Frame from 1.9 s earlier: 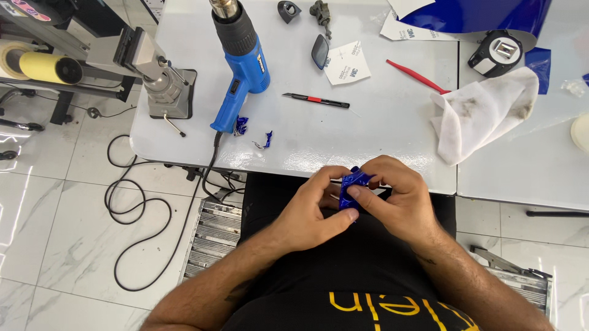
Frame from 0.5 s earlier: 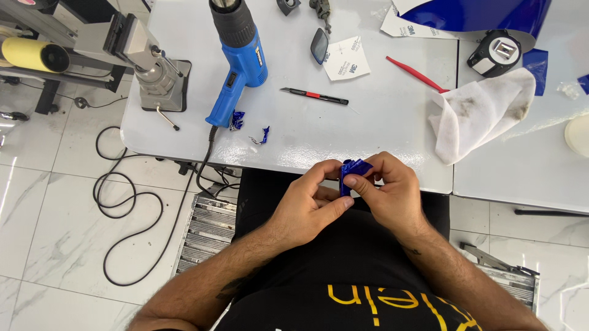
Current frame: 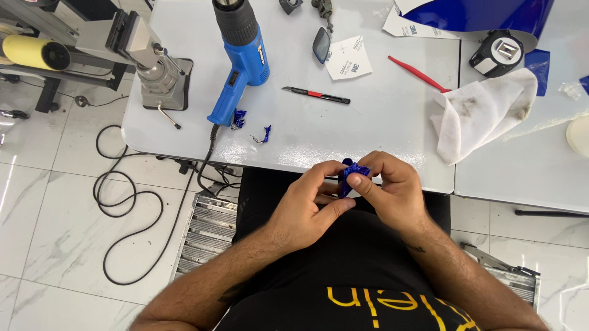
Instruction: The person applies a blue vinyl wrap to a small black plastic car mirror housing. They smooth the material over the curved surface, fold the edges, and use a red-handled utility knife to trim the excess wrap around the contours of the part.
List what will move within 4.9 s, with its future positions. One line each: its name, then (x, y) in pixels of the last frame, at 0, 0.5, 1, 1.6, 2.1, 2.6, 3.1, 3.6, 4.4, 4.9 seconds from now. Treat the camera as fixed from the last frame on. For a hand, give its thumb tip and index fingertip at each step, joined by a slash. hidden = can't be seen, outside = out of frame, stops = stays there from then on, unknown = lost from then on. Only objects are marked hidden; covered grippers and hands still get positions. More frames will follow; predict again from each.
crumpled blue vinyl wrap piece: (352, 176) (356, 173) (341, 167) (333, 167) (344, 164) (340, 166) (347, 164) (352, 161) (346, 163) (354, 159)
left hand: (351, 201)/(347, 167) (356, 198)/(353, 166) (346, 192)/(335, 159) (339, 198)/(321, 143) (340, 187)/(319, 156) (340, 182)/(326, 175) (345, 171)/(330, 175) (347, 180)/(342, 163) (344, 175)/(324, 172) (353, 167)/(331, 167)
right hand: (349, 176)/(362, 183) (353, 169)/(365, 185) (406, 142)/(404, 156) (338, 191)/(343, 148) (354, 183)/(352, 147) (354, 181)/(346, 152) (354, 178)/(346, 155) (365, 170)/(346, 151) (360, 170)/(342, 158) (364, 170)/(345, 157)

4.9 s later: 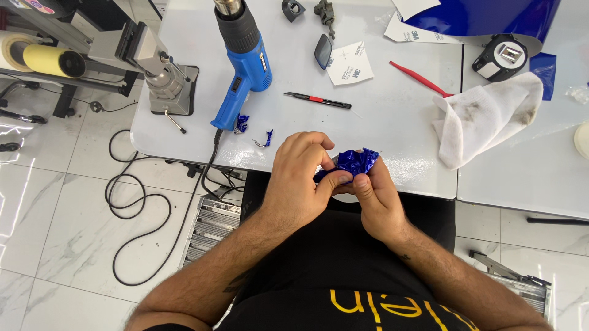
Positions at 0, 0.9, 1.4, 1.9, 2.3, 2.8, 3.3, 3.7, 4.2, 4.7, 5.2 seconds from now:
crumpled blue vinyl wrap piece: (351, 164) (343, 171) (343, 171) (346, 165) (346, 167) (344, 176) (349, 180) (352, 182) (345, 197) (341, 208) (345, 215)
left hand: (349, 171)/(328, 171) (328, 185)/(325, 187) (333, 197)/(321, 185) (331, 177)/(319, 174) (334, 171)/(329, 159) (328, 188)/(321, 165) (327, 194)/(329, 198) (328, 194)/(320, 158) (323, 198)/(334, 200) (331, 207)/(334, 211) (328, 217)/(339, 226)
right hand: (361, 174)/(343, 161) (355, 180)/(336, 168) (360, 174)/(339, 163) (355, 173)/(337, 166) (357, 175)/(342, 169) (362, 181)/(338, 158) (363, 190)/(346, 165) (353, 196)/(345, 162) (357, 254)/(346, 178) (349, 196)/(324, 220) (350, 201)/(323, 219)

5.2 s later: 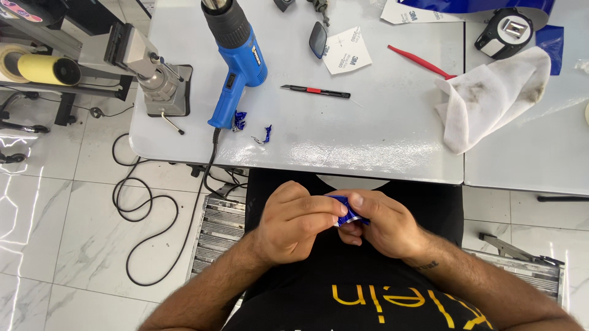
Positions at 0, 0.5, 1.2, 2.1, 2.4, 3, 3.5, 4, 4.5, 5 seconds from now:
crumpled blue vinyl wrap piece: (347, 211) (343, 205) (336, 199) (332, 171) (324, 174) (319, 177) (320, 183) (325, 191) (316, 194) (322, 192)
left hand: (330, 214)/(341, 222) (332, 206)/(339, 210) (332, 190)/(333, 190) (333, 192)/(333, 156) (333, 195)/(331, 164) (331, 192)/(329, 161) (321, 191)/(328, 164) (316, 197)/(333, 178) (309, 182)/(337, 187) (316, 179)/(338, 189)
right hand: (352, 196)/(325, 215) (351, 190)/(338, 215) (350, 180)/(335, 199) (334, 176)/(339, 165) (327, 178)/(330, 176) (320, 173)/(327, 177) (339, 179)/(331, 174) (335, 171)/(336, 177) (341, 176)/(333, 179) (335, 181)/(331, 182)

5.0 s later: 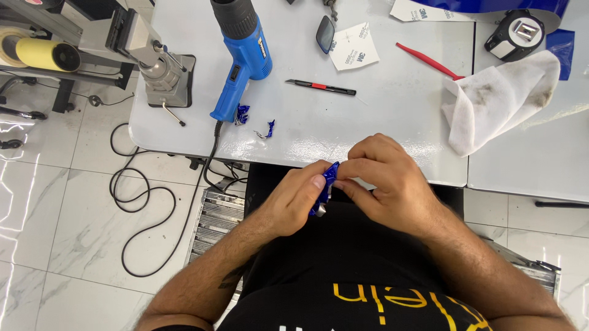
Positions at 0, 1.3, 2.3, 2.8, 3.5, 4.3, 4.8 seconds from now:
crumpled blue vinyl wrap piece: (326, 187) (329, 189) (329, 183) (310, 163) (318, 169) (318, 172) (312, 166)
left hand: (321, 173)/(341, 184) (320, 173)/(340, 190) (318, 167)/(338, 183) (299, 148)/(331, 164) (312, 157)/(332, 175) (309, 155)/(331, 177) (294, 148)/(317, 167)
right hand: (340, 176)/(336, 176) (332, 192)/(335, 197) (338, 198)/(341, 201) (357, 172)/(370, 154) (344, 163)/(329, 169) (340, 166)/(332, 173) (334, 173)/(333, 179)

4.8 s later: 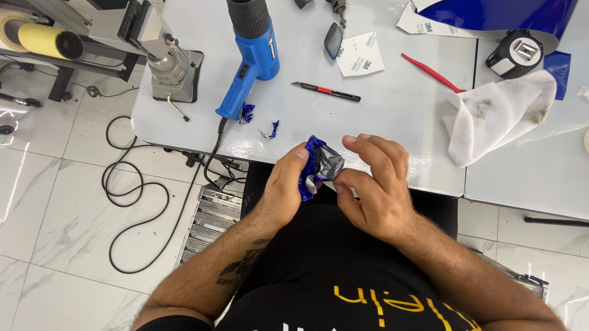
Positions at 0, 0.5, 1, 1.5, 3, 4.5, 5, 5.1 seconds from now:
crumpled blue vinyl wrap piece: (318, 166) (322, 164) (331, 150) (334, 154) (330, 161) (316, 177) (316, 181) (312, 182)
left hand: (302, 148)/(324, 168) (306, 152)/(333, 157) (342, 161)/(335, 158) (325, 151)/(322, 157) (320, 157)/(313, 152) (333, 185)/(307, 173) (328, 192)/(307, 172) (326, 191)/(307, 172)
right hand: (341, 175)/(339, 180) (339, 172)/(331, 169) (345, 158)/(340, 162) (365, 153)/(354, 160) (343, 162)/(349, 169) (353, 171)/(342, 155) (345, 176)/(342, 180) (343, 174)/(339, 178)

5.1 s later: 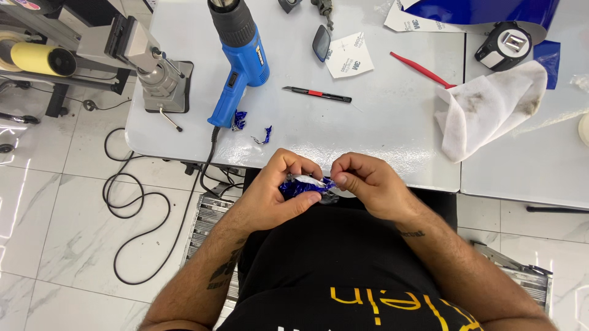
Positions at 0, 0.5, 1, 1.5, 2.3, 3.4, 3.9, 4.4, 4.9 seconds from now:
crumpled blue vinyl wrap piece: (305, 187) (307, 186) (301, 164) (298, 158) (306, 168) (297, 155) (309, 150) (314, 165) (303, 163)
left hand: (318, 196)/(297, 178) (310, 189)/(289, 176) (305, 169)/(286, 155) (295, 152)/(278, 146) (301, 165)/(281, 157) (282, 151)/(268, 157) (297, 151)/(272, 139) (313, 166)/(318, 150) (297, 149)/(307, 151)
right hand: (336, 176)/(332, 181) (321, 177)/(317, 180) (317, 174)/(317, 188) (328, 175)/(315, 163) (309, 177)/(307, 183) (319, 166)/(317, 169) (335, 159)/(331, 162) (331, 163)/(329, 166) (352, 172)/(348, 179)

